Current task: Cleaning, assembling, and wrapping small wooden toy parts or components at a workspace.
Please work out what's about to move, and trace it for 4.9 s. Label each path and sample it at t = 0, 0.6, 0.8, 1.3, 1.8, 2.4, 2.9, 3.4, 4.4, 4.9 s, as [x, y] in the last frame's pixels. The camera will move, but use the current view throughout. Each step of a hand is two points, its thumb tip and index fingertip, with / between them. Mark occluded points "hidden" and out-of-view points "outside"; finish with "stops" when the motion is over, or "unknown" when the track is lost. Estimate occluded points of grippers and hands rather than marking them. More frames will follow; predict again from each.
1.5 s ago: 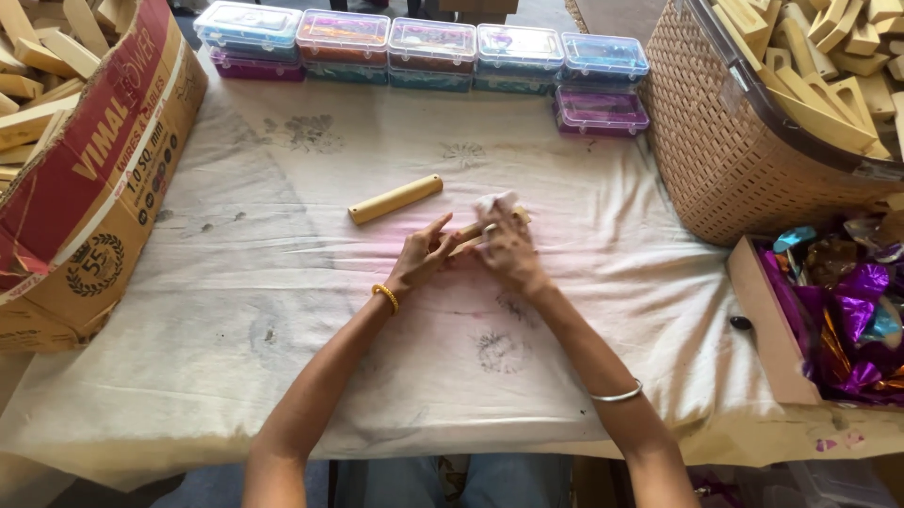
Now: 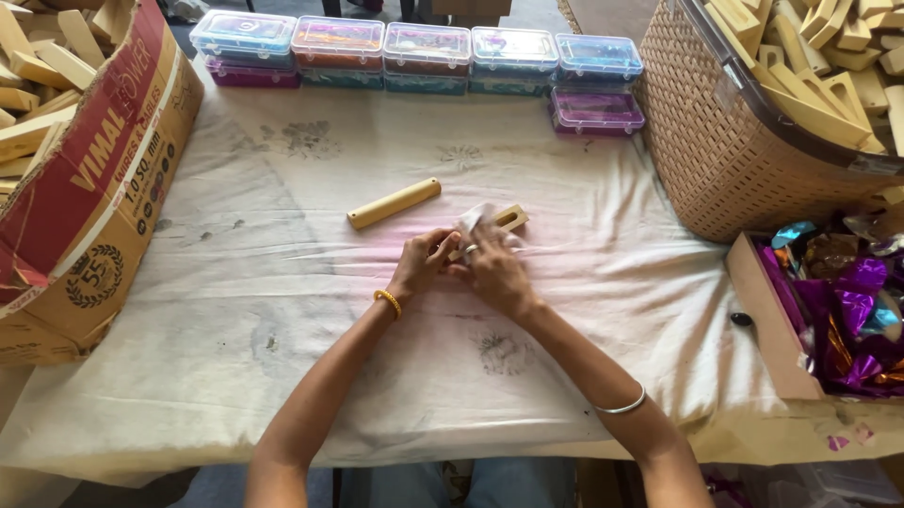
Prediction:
slotted wooden piece: [487, 234] [486, 239] [479, 244] [477, 248] [475, 252] [471, 251] [475, 248] [471, 248] [487, 242] [498, 238]
small white wiping cloth: [483, 224] [487, 229] [501, 219] [480, 234] [496, 250] [503, 223] [497, 235] [496, 229] [520, 219] [534, 214]
left hand: [458, 238]/[457, 232] [469, 252]/[465, 245] [464, 255]/[467, 247] [469, 260]/[477, 252] [471, 256]/[484, 239] [451, 239]/[470, 221] [450, 246]/[463, 215] [447, 244]/[452, 203] [457, 252]/[476, 233] [464, 263]/[482, 230]
right hand: [451, 262]/[466, 217] [470, 240]/[466, 234] [488, 222]/[484, 222] [462, 256]/[456, 245] [464, 258]/[463, 259] [479, 234]/[480, 234] [485, 230]/[487, 221] [478, 238]/[478, 231] [529, 200]/[511, 213] [544, 198]/[525, 205]

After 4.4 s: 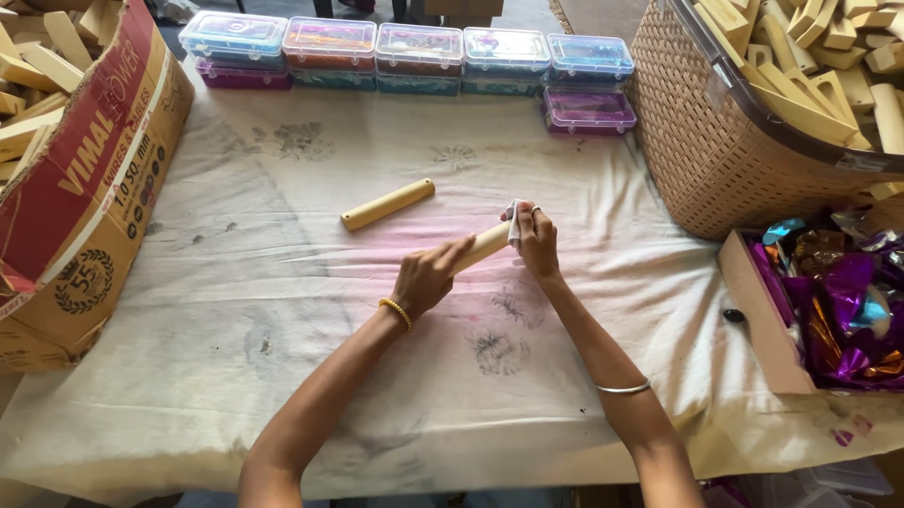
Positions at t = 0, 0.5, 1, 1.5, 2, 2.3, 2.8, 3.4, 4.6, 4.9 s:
slotted wooden piece: [483, 244] [494, 239] [494, 236] [471, 223] [463, 234] [462, 232] [468, 236] stops
small white wiping cloth: [516, 220] [529, 216] [505, 218] [521, 206] [493, 217] [479, 238] [508, 206] [505, 214] [496, 217] [463, 229]
left hand: [453, 255]/[472, 235] [460, 266]/[478, 232] [490, 278]/[481, 231] [457, 241]/[460, 221] [439, 230]/[460, 231] [438, 231]/[462, 234] [439, 229]/[462, 230] [446, 231]/[464, 245] [428, 228]/[454, 244] [422, 236]/[437, 270]
right hand: [524, 201]/[506, 215] [539, 200]/[520, 206] [532, 207]/[508, 203] [510, 204]/[528, 198] [478, 225]/[486, 220] [459, 245]/[468, 243] [510, 209]/[515, 196] [475, 230]/[480, 199] [497, 229]/[485, 216] [449, 257]/[440, 235]

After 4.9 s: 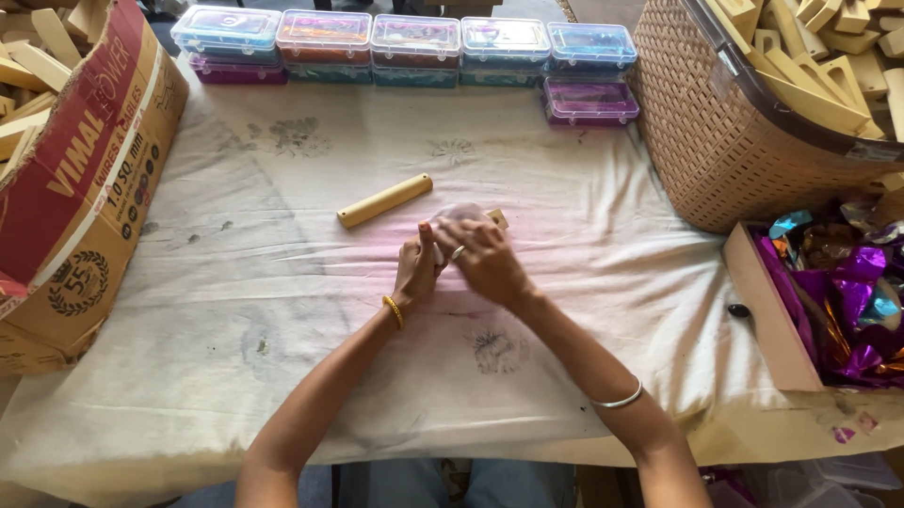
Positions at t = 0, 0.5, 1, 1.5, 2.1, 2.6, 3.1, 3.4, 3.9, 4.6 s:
slotted wooden piece: [463, 234] [460, 230] [471, 234] [464, 240] [472, 245] [476, 247] [478, 245] [475, 247] [479, 243] [484, 245]
small white wiping cloth: [462, 223] [494, 213] [516, 206] [499, 217] [499, 216] [496, 251] [504, 240] [510, 243] [505, 215] [512, 199]
left hand: [421, 231]/[436, 264] [416, 219]/[444, 222] [461, 242]/[458, 223] [445, 242]/[445, 229] [455, 245]/[462, 225] [465, 256]/[474, 229] [465, 254]/[474, 228] [464, 252]/[465, 218] [455, 249]/[464, 228] [461, 266]/[466, 241]
right hand: [447, 251]/[439, 230] [453, 257]/[463, 204] [479, 225]/[481, 202] [483, 226]/[476, 216] [487, 218]/[479, 219] [449, 257]/[450, 260] [465, 244]/[469, 239] [467, 239]/[467, 234] [502, 212]/[502, 212] [520, 207]/[514, 191]

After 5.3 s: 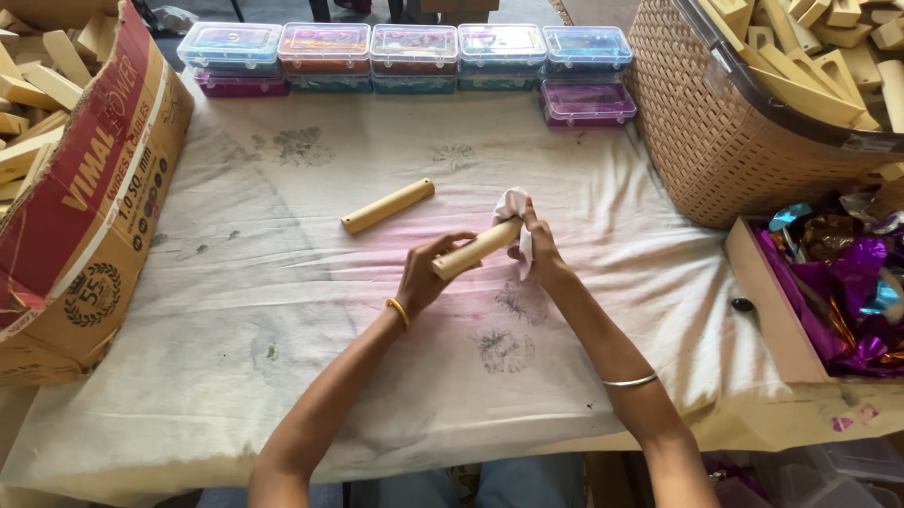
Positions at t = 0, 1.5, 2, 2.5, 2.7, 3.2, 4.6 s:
slotted wooden piece: [477, 248] [457, 221] [460, 226] [462, 237] [464, 237] [497, 238] [466, 209]
small white wiping cloth: [517, 220] [464, 240] [467, 242] [480, 192] [494, 187] [510, 197] [452, 231]
left hand: [476, 262]/[473, 231] [447, 233]/[461, 235] [450, 235]/[456, 226] [447, 234]/[463, 243] [445, 234]/[461, 261] [486, 270]/[482, 250] [458, 255]/[442, 275]
right hand: [528, 203]/[506, 217] [456, 255]/[458, 243] [456, 253]/[458, 240] [489, 213]/[468, 202] [485, 219]/[482, 198] [517, 206]/[513, 191] [456, 251]/[467, 218]

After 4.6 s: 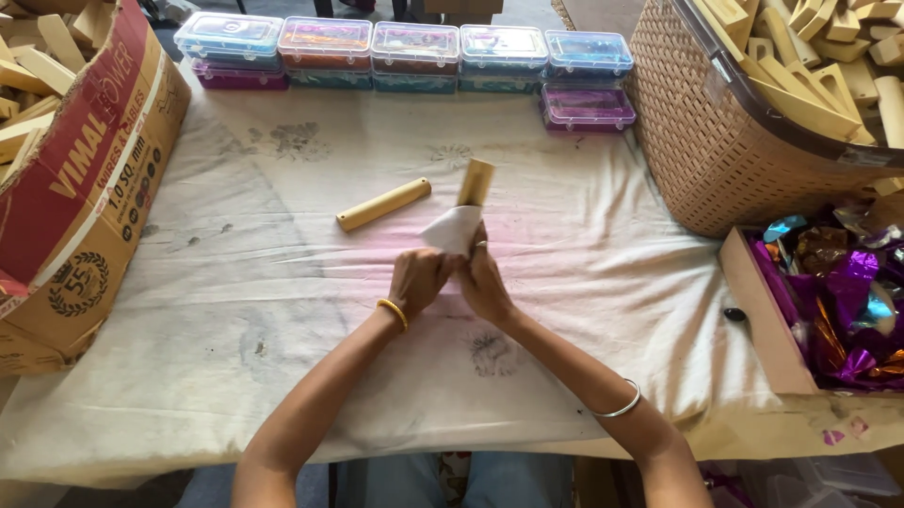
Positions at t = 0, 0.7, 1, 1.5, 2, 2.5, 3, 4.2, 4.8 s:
slotted wooden piece: [468, 209] [487, 247] [458, 206] [484, 224] [468, 206] [481, 221] [474, 217] [488, 237] [489, 253]
small white wiping cloth: [453, 230] [513, 203] [445, 249] [497, 231] [496, 220] [476, 244] [464, 247] [534, 209] [526, 217]
left hand: [459, 254]/[442, 274] [473, 262]/[461, 272] [454, 259]/[452, 254] [469, 257]/[462, 252] [446, 237]/[447, 238] [468, 252]/[458, 243] [459, 251]/[449, 241] [457, 248]/[456, 234] [464, 260]/[463, 249]
right hand: [456, 251]/[469, 218] [505, 213]/[504, 202] [468, 255]/[461, 230] [498, 219]/[518, 193] [499, 227]/[518, 189] [477, 237]/[495, 222] [482, 239]/[469, 223] [526, 203]/[516, 211] [513, 209]/[514, 217]

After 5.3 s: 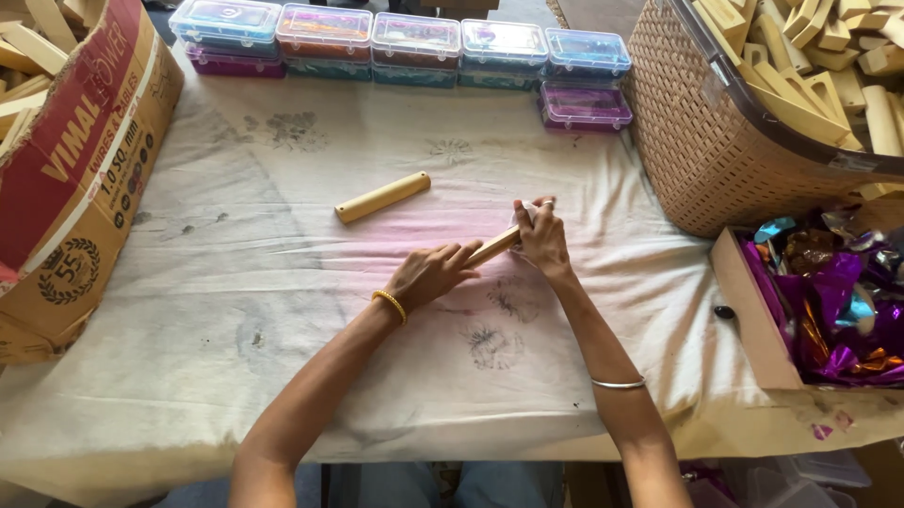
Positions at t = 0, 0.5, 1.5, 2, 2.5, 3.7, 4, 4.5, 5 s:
slotted wooden piece: [492, 248] [470, 245] [477, 226] [483, 231] [486, 230] [481, 222] [477, 231] [464, 235] hidden
small white wiping cloth: [527, 214] [494, 234] [510, 215] [490, 219] [482, 201] [507, 198] [469, 221] [474, 221] [484, 227]
left hand: [479, 273]/[477, 241] [455, 233]/[444, 228] [457, 244]/[449, 216] [464, 252]/[456, 223] [465, 244]/[456, 215] [458, 237]/[461, 225] [449, 240]/[454, 231] [451, 244]/[462, 224] [464, 247]/[482, 226]
right hand: [516, 205]/[528, 196] [459, 250]/[457, 241] [503, 224]/[507, 214] [482, 226]/[487, 216] [471, 229]/[476, 221] [505, 218]/[505, 204] [459, 242]/[451, 213] [466, 238]/[459, 226] [465, 247]/[464, 246]

